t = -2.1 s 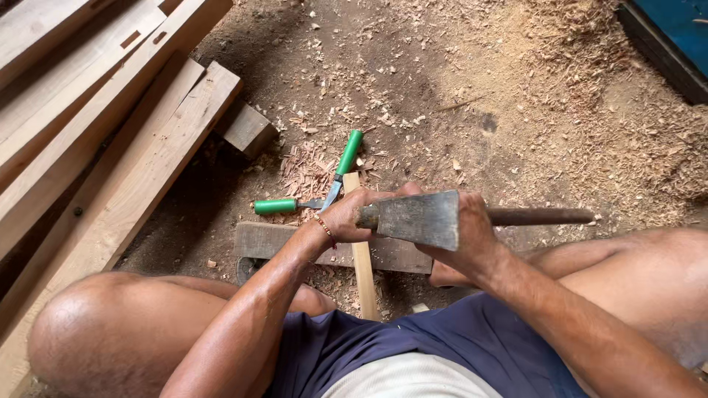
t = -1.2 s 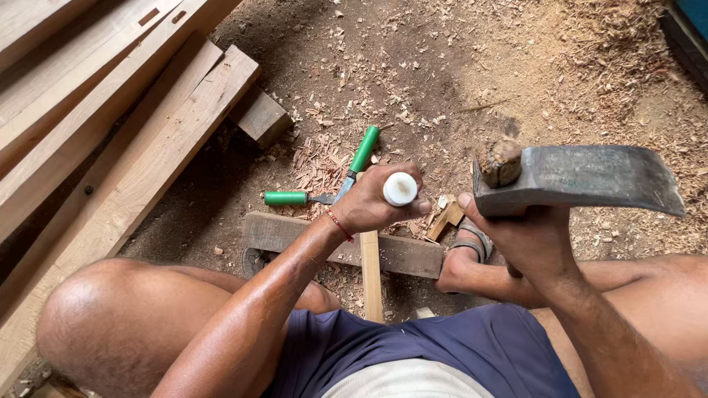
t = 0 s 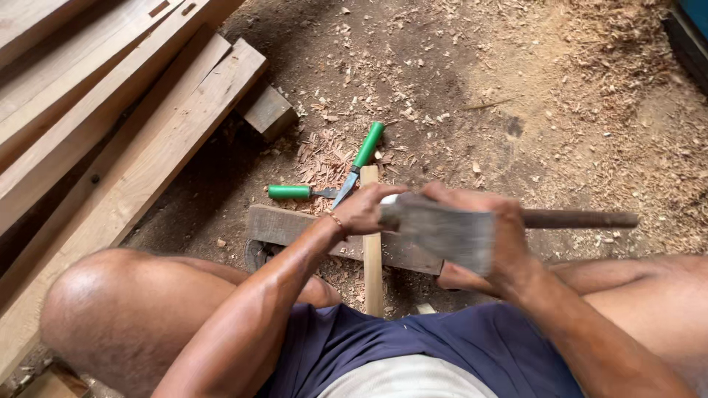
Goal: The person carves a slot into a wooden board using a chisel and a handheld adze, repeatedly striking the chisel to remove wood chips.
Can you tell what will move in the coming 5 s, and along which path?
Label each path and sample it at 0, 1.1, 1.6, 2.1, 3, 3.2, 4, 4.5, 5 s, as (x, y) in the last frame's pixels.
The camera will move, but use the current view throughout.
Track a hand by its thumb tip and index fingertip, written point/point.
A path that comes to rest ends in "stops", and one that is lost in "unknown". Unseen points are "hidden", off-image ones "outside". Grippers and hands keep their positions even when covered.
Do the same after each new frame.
steel adze with wooden handle: (454, 230) (435, 215) (422, 215) (489, 179) (467, 177) stops
white-handled chisel: (388, 201) hidden hidden (367, 170) (341, 208) (336, 207) (337, 216) stops
left hand: (397, 223)/(407, 196) (414, 226)/(416, 200) (391, 224)/(391, 210) (372, 184)/(378, 154) (359, 217)/(358, 210) (359, 218)/(351, 211) (358, 228)/(353, 220) stops
right hand: (424, 225)/(423, 188) (412, 218)/(415, 185) (405, 215)/(412, 202) (427, 177)/(442, 163) (420, 181)/(423, 174) stops

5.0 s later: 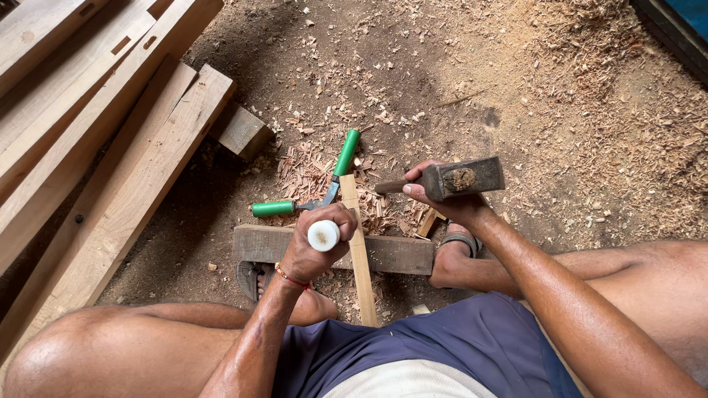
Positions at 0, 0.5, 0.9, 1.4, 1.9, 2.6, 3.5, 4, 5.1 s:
steel adze with wooden handle: (454, 180) (452, 182) (452, 184) (434, 205) (404, 216) (398, 223) (381, 232) (419, 246) (483, 188)
white-handled chisel: (324, 234) (325, 233) (327, 233) (331, 236) (336, 240) hidden hidden hidden (312, 216)
left hand: (348, 246)/(341, 238) (348, 244)/(342, 237) (352, 244)/(345, 236) (359, 238)/(360, 221) (369, 241)/(363, 217) (372, 232)/(368, 228) (379, 230)/(375, 223) (384, 230)/(381, 226) (340, 224)/(331, 219)
right hand: (406, 192)/(411, 182) (405, 196)/(410, 184) (401, 201)/(408, 186) (438, 180)/(428, 172) (403, 214)/(404, 207) (399, 224)/(398, 209) (389, 211)/(392, 205) (388, 218)/(398, 222) (403, 221)/(428, 213)

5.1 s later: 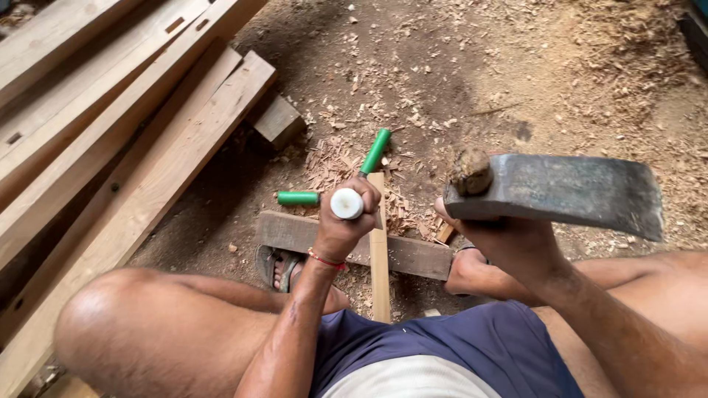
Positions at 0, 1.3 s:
steel adze with wooden handle: (525, 192) (455, 217)
white-handled chisel: (347, 205) (359, 228)
left hand: (373, 215)/(367, 209) (387, 231)/(377, 209)
right hand: (440, 217)/(466, 212) (429, 215)/(423, 206)

